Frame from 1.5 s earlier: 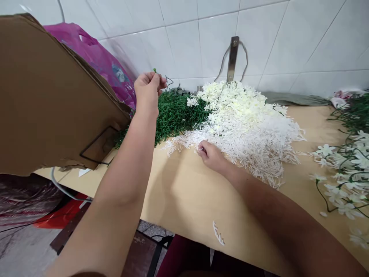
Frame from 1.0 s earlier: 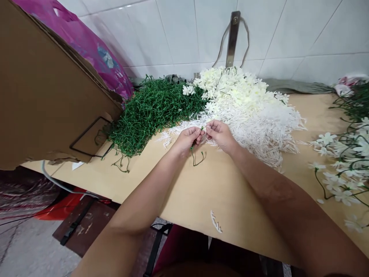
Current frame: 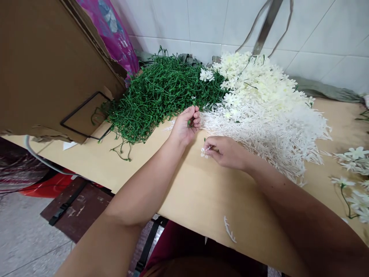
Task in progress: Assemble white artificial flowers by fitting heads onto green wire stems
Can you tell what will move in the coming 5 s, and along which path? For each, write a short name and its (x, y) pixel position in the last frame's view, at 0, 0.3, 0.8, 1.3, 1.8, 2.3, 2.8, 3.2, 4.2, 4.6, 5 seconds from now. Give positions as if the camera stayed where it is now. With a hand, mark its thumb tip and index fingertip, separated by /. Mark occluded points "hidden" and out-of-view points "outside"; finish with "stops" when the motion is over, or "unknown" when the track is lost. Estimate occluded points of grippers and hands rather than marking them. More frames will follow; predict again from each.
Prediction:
green wire stem: (191, 120) (187, 124) (188, 125) (203, 134) (212, 142) (206, 136) (211, 143) (210, 145) (211, 146) (209, 150) (212, 152)
white flower head: (204, 152) (204, 170) (201, 99) (227, 127) (234, 135) (231, 137) (231, 137) (229, 137) (228, 138) stops
left hand: (198, 104)/(196, 109) (197, 105)/(196, 110) (202, 107)/(199, 115) (220, 121)/(212, 129) (231, 128)/(221, 135) (225, 125)/(216, 132) (231, 132)/(220, 138) (232, 135)/(220, 138) (234, 135)/(220, 140) stops
right hand: (208, 151)/(208, 154) (210, 166)/(208, 172) (204, 103)/(207, 105) (223, 125)/(233, 125) (235, 133)/(237, 135) (232, 137)/(233, 138) (232, 136)/(234, 137) (227, 137)/(232, 138) (225, 139)/(233, 139) (221, 141)/(231, 142) (221, 142)/(231, 142)

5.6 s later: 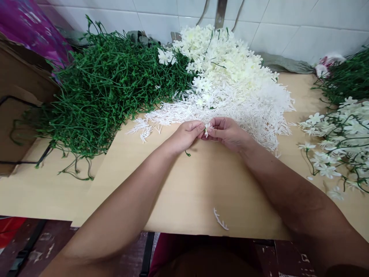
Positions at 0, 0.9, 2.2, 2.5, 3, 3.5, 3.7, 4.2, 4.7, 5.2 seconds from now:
green wire stem: (190, 147) (203, 123) (205, 162) stops
white flower head: (207, 129) (221, 119) (228, 166) stops
left hand: (215, 125)/(199, 137) (204, 116)/(207, 119) (210, 129)/(211, 136) (208, 129)/(210, 136) (214, 122)/(208, 126) (209, 124)/(200, 126) (208, 127)/(202, 130) stops
right hand: (206, 131)/(211, 131) (214, 120)/(225, 118) (207, 112)/(204, 107) (203, 102)/(201, 102) (209, 122)/(214, 121) (210, 111)/(218, 111) (205, 118)/(214, 120) (205, 118)/(211, 121) (210, 121)/(213, 124) (213, 120)/(211, 126)

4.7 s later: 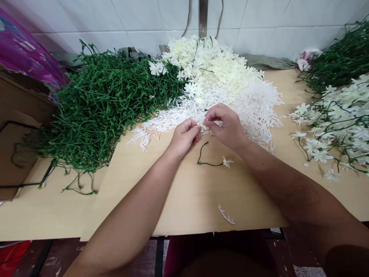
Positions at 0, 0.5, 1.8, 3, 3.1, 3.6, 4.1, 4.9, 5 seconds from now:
green wire stem: (205, 162) (205, 162) (205, 162) (192, 143) (193, 135) (192, 140) stops
white flower head: (227, 162) (227, 162) (227, 162) (193, 159) (187, 148) (191, 156) (187, 152) (190, 153) (190, 153)
right hand: (204, 121)/(207, 124) (206, 120)/(206, 126) (202, 123)/(205, 120) (210, 123)/(212, 122) (210, 123)/(212, 123) (207, 124)/(211, 125) (209, 124)/(211, 124) (202, 128)/(208, 127) (202, 128)/(208, 128)

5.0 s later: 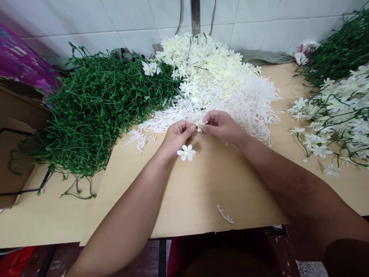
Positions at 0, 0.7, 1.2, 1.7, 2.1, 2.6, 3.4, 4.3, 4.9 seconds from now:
green wire stem: (187, 140) (184, 151) (183, 152) (188, 143) (186, 150) (190, 150) (233, 151) hidden hidden
white flower head: (186, 153) (193, 163) (190, 166) (187, 158) (196, 162) (201, 161) (223, 172) hidden hidden
white flower head: (200, 127) (200, 135) (199, 134) (201, 129) (201, 129) (202, 133) hidden hidden hidden
left hand: (200, 126)/(194, 131) (199, 136)/(193, 138) (201, 137)/(194, 138) (204, 130)/(198, 140) (202, 131)/(195, 141) (208, 136)/(197, 145) (207, 127)/(203, 134) (211, 132)/(206, 138) (208, 131)/(204, 138)
right hand: (197, 128)/(204, 127) (196, 142)/(203, 135) (194, 140)/(202, 134) (199, 130)/(203, 130) (199, 132)/(204, 130) (199, 141)/(203, 133) (247, 140)/(257, 143) unknown

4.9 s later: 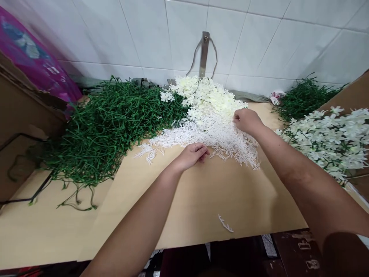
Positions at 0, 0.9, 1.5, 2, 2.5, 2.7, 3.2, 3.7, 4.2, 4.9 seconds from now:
white flower head: hidden (233, 122) (211, 142) (210, 143) (207, 148) (203, 142) (208, 147) (210, 145) (225, 124) (220, 130)
left hand: (212, 149)/(208, 154) (211, 148)/(207, 154) (213, 146)/(210, 147) (215, 146)/(208, 149) (212, 143)/(207, 147) (211, 142)/(206, 144) (211, 144)/(208, 149) (213, 146)/(207, 152) (211, 127)/(212, 123) (207, 120)/(206, 118)
right hand: (235, 121)/(234, 122) (227, 124)/(233, 119) (209, 143)/(213, 138) (208, 143)/(211, 139) (207, 145)/(212, 145) (223, 129)/(226, 128) (207, 147)/(209, 148) (211, 143)/(214, 142) (223, 121)/(227, 124) (222, 131)/(221, 130)

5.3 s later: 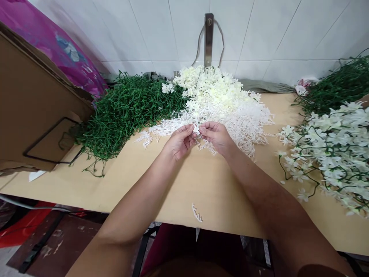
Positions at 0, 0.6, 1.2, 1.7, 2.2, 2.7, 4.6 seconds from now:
left hand: (196, 127)/(193, 127) (195, 127)/(190, 129) (195, 133)/(191, 131) (196, 134)/(192, 131) (197, 127)/(193, 136) (195, 132)/(197, 137) (153, 79)/(154, 82)
right hand: (197, 130)/(201, 129) (189, 133)/(195, 133) (192, 134)/(193, 136) (193, 134)/(194, 137) (198, 130)/(200, 133) (196, 130)/(199, 131) (193, 132)/(200, 133)

